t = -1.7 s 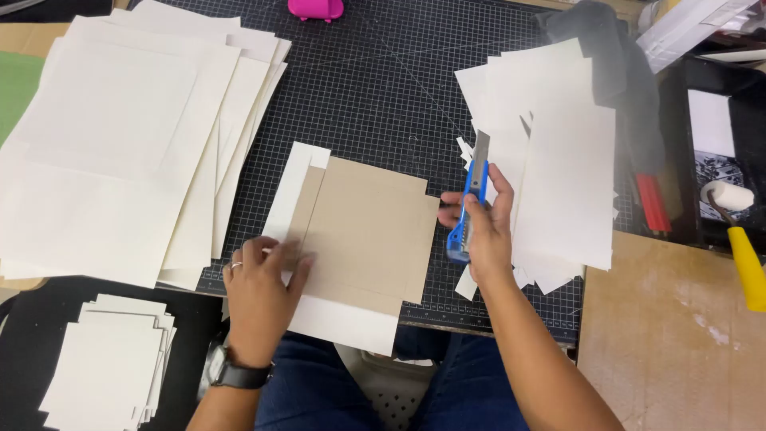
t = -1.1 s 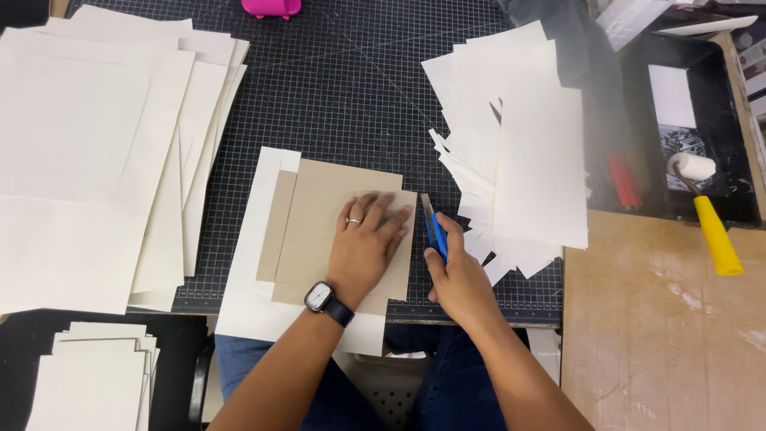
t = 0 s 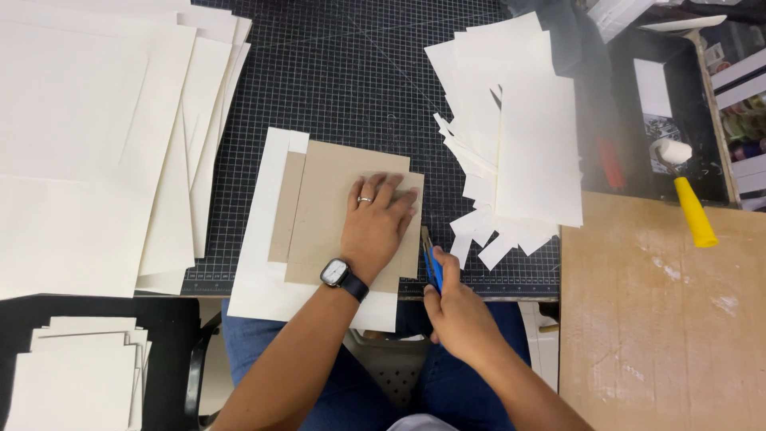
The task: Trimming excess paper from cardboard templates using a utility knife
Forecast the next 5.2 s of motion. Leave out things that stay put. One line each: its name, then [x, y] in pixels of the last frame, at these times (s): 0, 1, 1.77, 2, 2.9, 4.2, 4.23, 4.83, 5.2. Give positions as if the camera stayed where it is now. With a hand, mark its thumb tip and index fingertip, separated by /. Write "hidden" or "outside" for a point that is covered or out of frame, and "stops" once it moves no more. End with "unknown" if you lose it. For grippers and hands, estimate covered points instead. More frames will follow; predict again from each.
blue utility knife: [433, 266] [433, 235] [393, 266] [394, 274] [368, 266] [408, 262] [410, 258] [604, 247] [455, 204]
brown cardboard template on white paper: [345, 219] [320, 238] [331, 189] [333, 189] [340, 186] [341, 179] [341, 179] [364, 171] [362, 176]
long white paper strip: hidden hidden hidden hidden hidden [300, 243] [300, 247] [562, 179] [562, 179]
left hand: [412, 210]/[414, 195] [297, 303]/[292, 269] [339, 245]/[331, 219] [337, 244]/[332, 219] [328, 241]/[326, 217] [369, 308]/[357, 269] [367, 312]/[352, 269] [312, 159]/[294, 129] [313, 170]/[294, 142]
right hand: [428, 288]/[433, 252] [426, 241]/[448, 211] [397, 290]/[384, 252] [401, 297]/[386, 258] [390, 292]/[368, 259] [378, 278]/[400, 261] [384, 277]/[406, 258] [563, 240]/[605, 244] [429, 212]/[447, 202]

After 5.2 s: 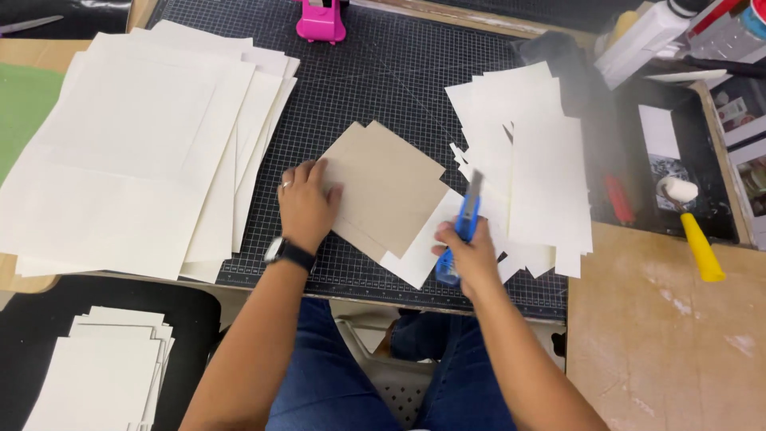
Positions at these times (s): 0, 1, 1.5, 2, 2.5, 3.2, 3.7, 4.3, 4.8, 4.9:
blue utility knife: [464, 224] [420, 190] [413, 191] [424, 241] [446, 311] [426, 293] [420, 291] [460, 286] [487, 258] [476, 263]
brown cardboard template on white paper: [381, 194] [348, 213] stops
short white paper strip: hidden hidden hidden hidden [434, 215] [434, 215] [434, 215] [434, 215] [466, 206] [466, 205]
left hand: [338, 186]/[324, 161] [394, 224]/[391, 204] [395, 224]/[390, 203] [396, 223]/[390, 203] [395, 222]/[390, 202] [394, 221]/[389, 202] [394, 222]/[390, 203] [397, 222]/[391, 202] [404, 245]/[419, 238] [399, 256]/[415, 252]
right hand: [440, 229]/[458, 222] [415, 206]/[418, 175] [415, 211]/[411, 184] [430, 270]/[424, 234] [448, 339]/[445, 291] [423, 317]/[425, 274] [421, 317]/[420, 274] [453, 310]/[457, 266] [477, 281]/[488, 242] [466, 286]/[477, 247]

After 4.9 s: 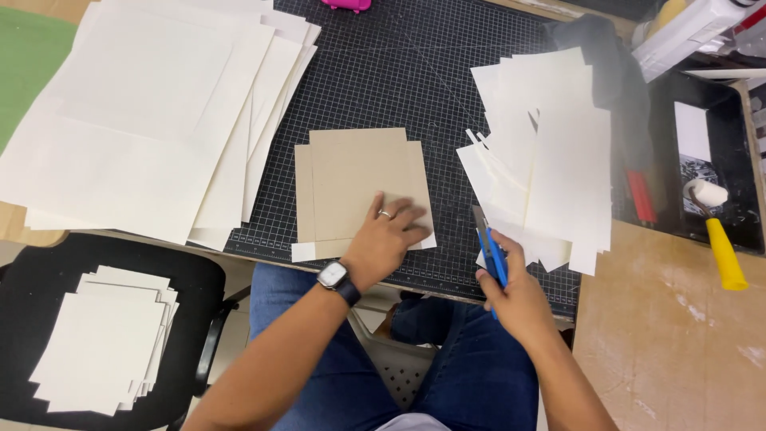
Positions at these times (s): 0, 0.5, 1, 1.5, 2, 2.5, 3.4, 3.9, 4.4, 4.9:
blue utility knife: [492, 251] [437, 211] [422, 253] [389, 279] [379, 258] [390, 275] [379, 258] [386, 268] [411, 286] [449, 249]
brown cardboard template on white paper: [360, 193] [370, 191] [376, 174] [376, 177] [376, 177] [376, 178] [376, 177] [375, 178] [376, 174] [387, 175]
small white paper square: hidden hidden hidden hidden hidden hidden [359, 247] [359, 247] [388, 262] hidden
left hand: [411, 239]/[428, 236] [328, 183]/[308, 161] [355, 192]/[366, 171] [353, 229]/[354, 205] [356, 233]/[354, 204] [357, 237]/[355, 206] [358, 237]/[355, 206] [358, 235]/[355, 205] [345, 224]/[354, 205] [361, 137]/[357, 111]
right hand: [479, 273]/[493, 235] [425, 232]/[440, 190] [413, 279]/[419, 235] [387, 298]/[384, 259] [385, 298]/[382, 259] [411, 321]/[395, 277] [389, 301]/[385, 260] [403, 313]/[390, 269] [424, 324]/[411, 278] [441, 249]/[464, 223]

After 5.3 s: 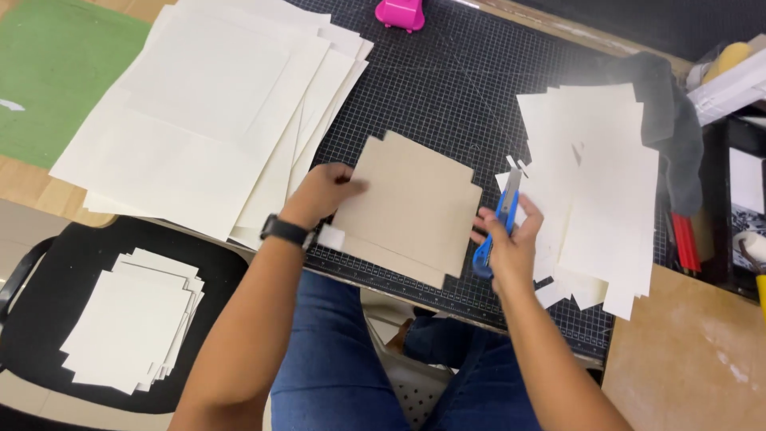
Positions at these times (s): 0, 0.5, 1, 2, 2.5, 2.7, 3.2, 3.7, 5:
blue utility knife: [500, 221] [449, 280] [443, 293] [432, 285] [449, 300] [432, 299] [548, 298] [470, 262] [443, 254]
brown cardboard template on white paper: [405, 208] [418, 188] [417, 192] [416, 191] [417, 193] [417, 194] [422, 192] [377, 227] [105, 332]
brown cardboard template on white paper: [197, 96] [197, 96] [197, 96] [197, 96] [197, 96] [197, 96] [197, 96] [197, 96] [214, 89]
small white paper square: hidden hidden hidden [407, 269] [407, 269] [404, 271] [516, 272] hidden hidden
left hand: [363, 187]/[358, 185] [381, 200]/[344, 172] [378, 216]/[364, 186] [401, 263]/[400, 243] [402, 263]/[400, 243] [399, 257]/[401, 241] [384, 199]/[384, 177] [338, 204]/[322, 208] [239, 166]/[238, 126]
right hand: [490, 217]/[522, 202] [441, 300]/[457, 258] [436, 312]/[440, 275] [437, 316]/[433, 277] [458, 331]/[446, 291] [437, 325]/[428, 285] [537, 317]/[549, 284] [464, 253]/[490, 241] [438, 262]/[459, 234]

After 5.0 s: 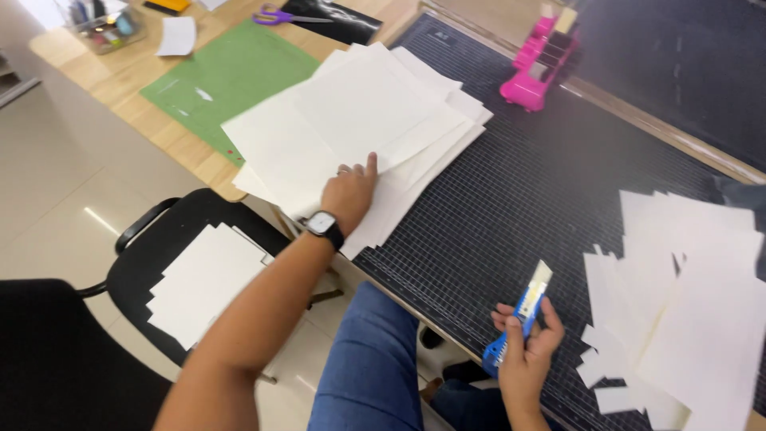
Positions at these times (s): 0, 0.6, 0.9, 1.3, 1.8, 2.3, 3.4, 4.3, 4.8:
blue utility knife: [521, 315] [553, 331] [569, 340] [555, 334] [553, 335] [515, 344] [503, 314] [567, 359] [559, 328]
brown cardboard template on white paper: [353, 120] [430, 248] [425, 250] [452, 247] [468, 253] [475, 246] [479, 241] [475, 238] [470, 251]
left hand: [362, 185]/[372, 153] [355, 102]/[407, 100] [356, 185]/[379, 172] [419, 211]/[404, 205] [455, 222]/[437, 209] [472, 246]/[485, 228] [460, 277]/[462, 253] [468, 238]/[467, 218] [477, 186]/[454, 164]
right hand: [515, 321]/[541, 301] [531, 339]/[564, 331] [574, 336]/[599, 327] [557, 329]/[580, 314] [554, 331]/[575, 313] [509, 360]/[508, 325] [519, 351]/[507, 325] [557, 367]/[561, 327] [562, 318]/[581, 306]

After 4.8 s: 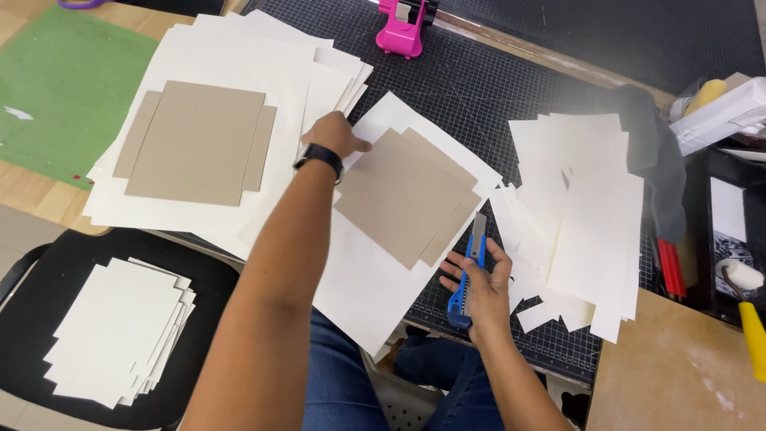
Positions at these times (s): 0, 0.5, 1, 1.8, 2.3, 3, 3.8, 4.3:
blue utility knife: [469, 271] [477, 264] [505, 256] [447, 216] [413, 187] [417, 216] [433, 254] [428, 216]
brown cardboard template on white paper: [393, 213] [388, 213] [369, 180] [357, 211] stops
left hand: [370, 149]/[343, 130] [333, 144]/[326, 139] [324, 148]/[305, 142] [407, 271]/[409, 260] [398, 212]/[392, 187] stops
right hand: [469, 261]/[486, 243] [477, 256]/[494, 239] [505, 251]/[523, 234] [438, 228]/[445, 197] [411, 201]/[410, 174] [422, 234]/[415, 208] [436, 274]/[431, 249] [427, 233]/[426, 207]

